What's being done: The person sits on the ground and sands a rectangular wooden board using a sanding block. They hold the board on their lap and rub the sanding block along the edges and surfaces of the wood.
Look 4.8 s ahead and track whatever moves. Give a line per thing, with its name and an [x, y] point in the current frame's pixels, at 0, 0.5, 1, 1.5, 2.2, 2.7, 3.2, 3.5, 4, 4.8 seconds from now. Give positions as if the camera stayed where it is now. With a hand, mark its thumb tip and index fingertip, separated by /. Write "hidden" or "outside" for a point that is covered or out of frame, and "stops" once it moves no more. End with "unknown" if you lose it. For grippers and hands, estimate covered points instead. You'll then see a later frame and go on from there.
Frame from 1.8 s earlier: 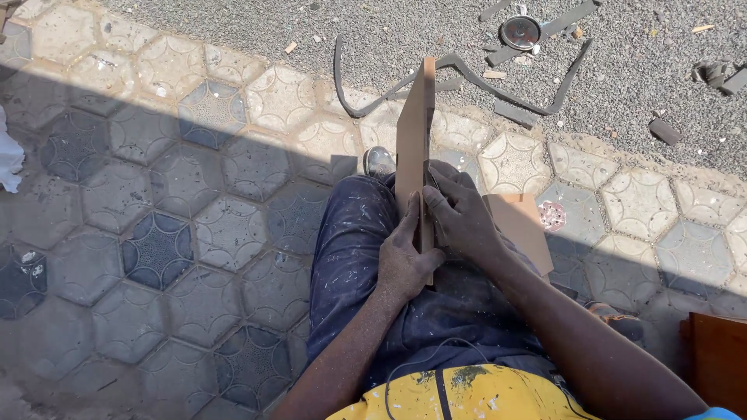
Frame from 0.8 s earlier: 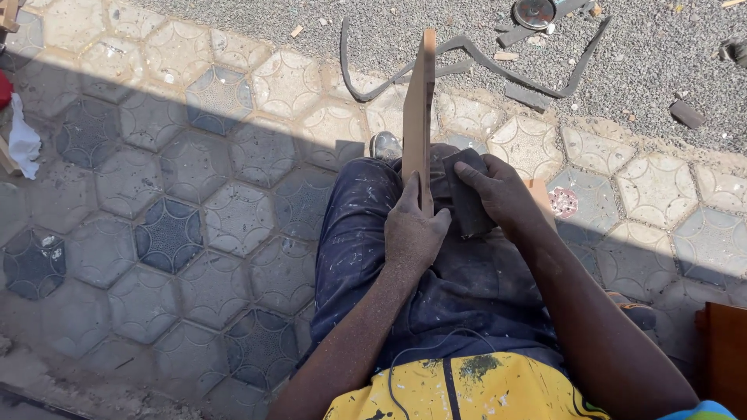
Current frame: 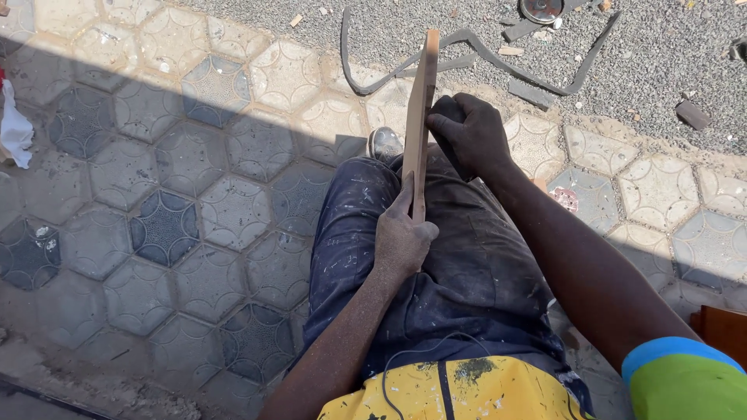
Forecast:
dark sanding block: [451, 135] [446, 156] [447, 197] [449, 200] [435, 184] [443, 135] [440, 147] [445, 125] [438, 152] [446, 140]
right hand: [425, 122]/[445, 116] [417, 145]/[433, 140] [420, 203]/[430, 194] [424, 199]/[433, 192] [415, 181]/[424, 173] [424, 119]/[432, 113] [418, 141]/[427, 129] [421, 119]/[434, 112] [425, 153]/[434, 143] [431, 121]/[439, 114]

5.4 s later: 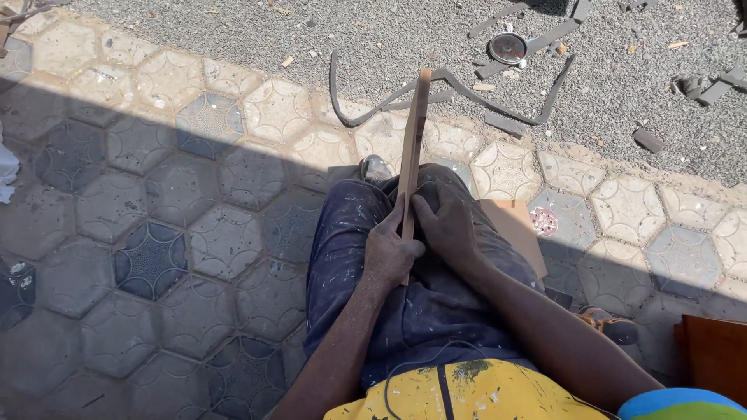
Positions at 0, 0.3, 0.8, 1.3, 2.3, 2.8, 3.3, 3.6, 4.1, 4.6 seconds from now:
rectangular brown wooden board: [412, 167] [410, 167] [405, 172] [393, 170] [396, 185] [442, 176] [451, 165] [450, 167] [440, 163] [438, 162]
dark sanding block: [428, 208] [426, 176] [422, 195] [417, 170] [473, 150] [531, 191] [513, 204] [503, 216] [498, 210] [493, 210]
left hand: [419, 252]/[407, 196] [417, 252]/[404, 194] [413, 251]/[401, 192] [408, 241]/[389, 185] [373, 191]/[343, 183] [468, 266]/[454, 231] [472, 201]/[447, 184] [474, 199]/[449, 179] [474, 194]/[448, 177] [471, 192]/[449, 178]
right hand: [411, 200]/[425, 201] [415, 165]/[420, 160] [402, 183]/[410, 180] [407, 152]/[418, 150] [478, 159]/[474, 151] [528, 197]/[525, 185] [508, 210]/[515, 202] [492, 222]/[493, 203] [496, 217]/[489, 228] [483, 219]/[479, 219]

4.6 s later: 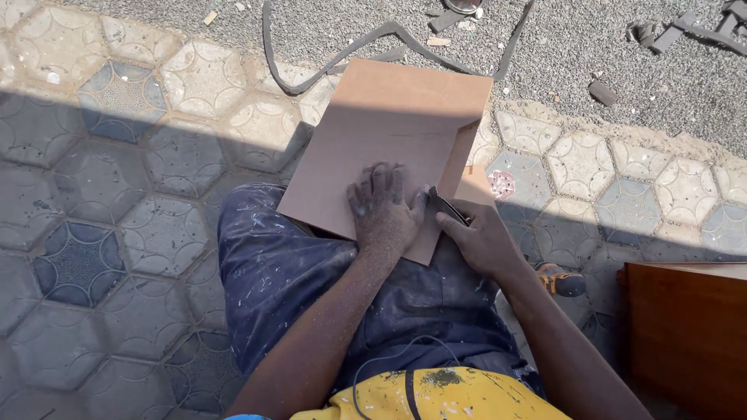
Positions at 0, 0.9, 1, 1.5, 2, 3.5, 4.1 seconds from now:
dark sanding block: [449, 210] [467, 226] [458, 215] [458, 219] [464, 231] [481, 231] [479, 212]
left hand: [426, 189]/[402, 171] [428, 187]/[408, 169] [429, 189]/[408, 173] [427, 186]/[407, 173] [425, 183]/[404, 173] [428, 189]/[402, 169] [436, 203]/[411, 166]
right hand: [439, 221]/[436, 220] [461, 251]/[456, 235] [445, 234]/[441, 218] [454, 244]/[448, 223] [452, 256]/[456, 224] [468, 218]/[476, 223] [445, 201]/[464, 197]

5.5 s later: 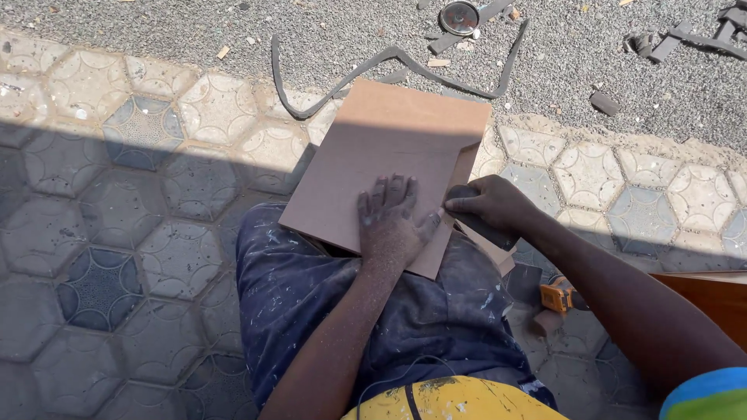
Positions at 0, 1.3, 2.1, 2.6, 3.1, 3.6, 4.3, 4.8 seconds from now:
rectangular brown wooden board: [389, 173] [388, 165] [397, 152] [375, 188] [325, 165] [475, 118] [581, 178] [596, 183]
dark sanding block: [479, 216] [474, 180] [454, 202] [442, 203] [447, 179] [550, 113] hidden hidden
left hand: [436, 211]/[412, 183] [434, 206]/[401, 173] [382, 247]/[428, 190] [378, 204]/[386, 200] [376, 182]/[378, 183] [447, 98]/[460, 109] [569, 158]/[566, 169] [595, 163]/[586, 169]
right hand: [446, 209]/[464, 207] [451, 164]/[471, 179] [451, 190]/[456, 191] [451, 180]/[441, 202] [437, 192]/[439, 189] [454, 185]/[449, 185] [517, 242]/[510, 256] [548, 275]/[580, 299]

